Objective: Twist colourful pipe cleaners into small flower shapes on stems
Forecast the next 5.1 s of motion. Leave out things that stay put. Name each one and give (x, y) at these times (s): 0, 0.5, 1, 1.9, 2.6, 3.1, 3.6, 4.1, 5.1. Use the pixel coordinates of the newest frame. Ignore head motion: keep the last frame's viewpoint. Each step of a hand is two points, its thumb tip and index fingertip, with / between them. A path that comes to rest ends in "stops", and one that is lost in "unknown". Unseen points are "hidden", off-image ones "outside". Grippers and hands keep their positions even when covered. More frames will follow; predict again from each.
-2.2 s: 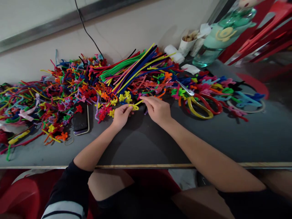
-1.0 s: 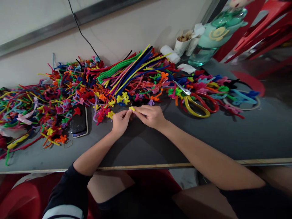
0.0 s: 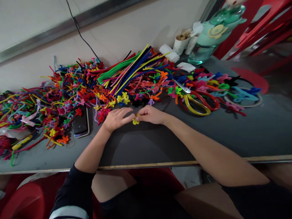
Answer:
yellow pipe cleaner flower: (136, 120) (134, 114) (134, 113) (135, 112) (133, 109) stops
left hand: (129, 116)/(134, 116) (132, 114)/(132, 116) (128, 113)/(133, 111) (132, 111)/(132, 113) (132, 109)/(133, 109) (131, 106)/(131, 109) (132, 107)/(132, 107) (130, 106)/(130, 107) (132, 107)/(129, 109)
right hand: (134, 120)/(136, 123) (135, 114)/(134, 116) (134, 114)/(133, 115) (136, 112)/(134, 113) (133, 111)/(134, 114) (135, 108)/(138, 113) (134, 108)/(139, 115) (142, 103)/(138, 99) (137, 110)/(128, 111)

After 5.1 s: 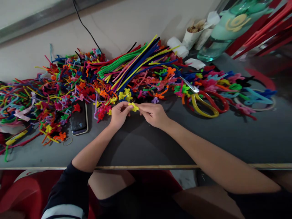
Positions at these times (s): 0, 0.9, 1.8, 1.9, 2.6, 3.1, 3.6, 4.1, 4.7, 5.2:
left hand: (134, 105)/(131, 107) (136, 106)/(134, 108) (136, 112)/(134, 114) (136, 112)/(134, 114) (138, 109)/(136, 105) (133, 107)/(133, 107) (136, 109)/(134, 108) (135, 107)/(134, 108) (138, 108)/(132, 110) (136, 107)/(134, 107)
right hand: (140, 109)/(130, 109) (135, 107)/(137, 110) (135, 111)/(139, 114) (135, 112)/(139, 114) (135, 108)/(138, 111) (136, 107)/(136, 110) (136, 109)/(137, 112) (136, 109)/(138, 113) (135, 109)/(133, 108) (137, 106)/(136, 107)

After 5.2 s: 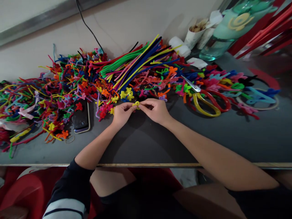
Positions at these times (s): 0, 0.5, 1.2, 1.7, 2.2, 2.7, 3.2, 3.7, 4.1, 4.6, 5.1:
left hand: (137, 105)/(136, 106) (131, 104)/(135, 102) (134, 111)/(135, 113) (137, 104)/(135, 109) (135, 109)/(136, 106) (136, 112)/(132, 117) (135, 105)/(133, 110) (137, 103)/(136, 109) (135, 103)/(133, 108) (137, 108)/(138, 104) (136, 107)/(138, 107)
right hand: (139, 105)/(137, 106) (138, 105)/(138, 108) (136, 112)/(137, 114) (137, 106)/(138, 108) (137, 108)/(138, 111) (137, 110)/(137, 112) (140, 106)/(140, 108) (138, 105)/(139, 108) (138, 106)/(139, 109) (137, 107)/(142, 111) (137, 108)/(141, 111)

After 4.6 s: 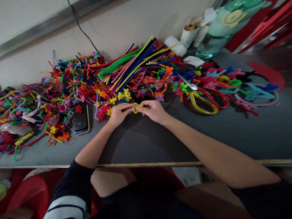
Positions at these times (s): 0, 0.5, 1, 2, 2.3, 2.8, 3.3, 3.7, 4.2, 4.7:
yellow pipe cleaner flower: (136, 108) (135, 108) (136, 108) (135, 107) (133, 105) (136, 115) (137, 120) (133, 106) (135, 110) (135, 111)
left hand: (134, 109)/(135, 105) (133, 108)/(135, 107) (133, 109)/(135, 109) (136, 108)/(135, 103) (134, 106)/(132, 106) (134, 107)/(146, 116) (131, 102)/(155, 117) (126, 100)/(141, 103) (135, 109)/(137, 103) (135, 109)/(133, 112)
right hand: (133, 108)/(139, 111) (134, 109)/(139, 112) (134, 109)/(138, 111) (135, 108)/(138, 109) (136, 106)/(136, 108) (136, 111)/(135, 113) (135, 115)/(135, 117) (140, 101)/(137, 101) (132, 112)/(134, 113) (133, 113)/(136, 113)

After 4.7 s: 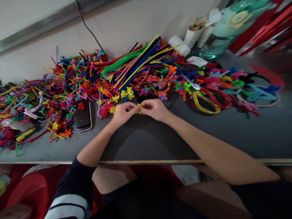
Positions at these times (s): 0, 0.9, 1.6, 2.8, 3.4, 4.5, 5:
yellow pipe cleaner flower: (139, 109) (139, 107) (139, 104) (132, 102) (134, 103) (135, 106) (135, 106)
left hand: (138, 106)/(136, 110) (137, 102)/(137, 109) (136, 104)/(137, 103) (132, 100)/(132, 102) (136, 102)/(134, 104) (139, 104)/(136, 107) (138, 104)/(136, 107)
right hand: (136, 111)/(139, 111) (138, 108)/(139, 109) (138, 105)/(139, 107) (139, 104)/(138, 105) (138, 106)/(136, 101) (139, 107)/(139, 109) (140, 107)/(140, 109)

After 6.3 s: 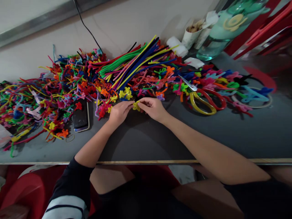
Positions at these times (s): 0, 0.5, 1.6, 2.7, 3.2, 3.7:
left hand: (133, 106)/(135, 103) (133, 108)/(135, 106) (135, 110)/(133, 108) (132, 108)/(132, 108) (133, 103)/(133, 105) (135, 104)/(133, 105)

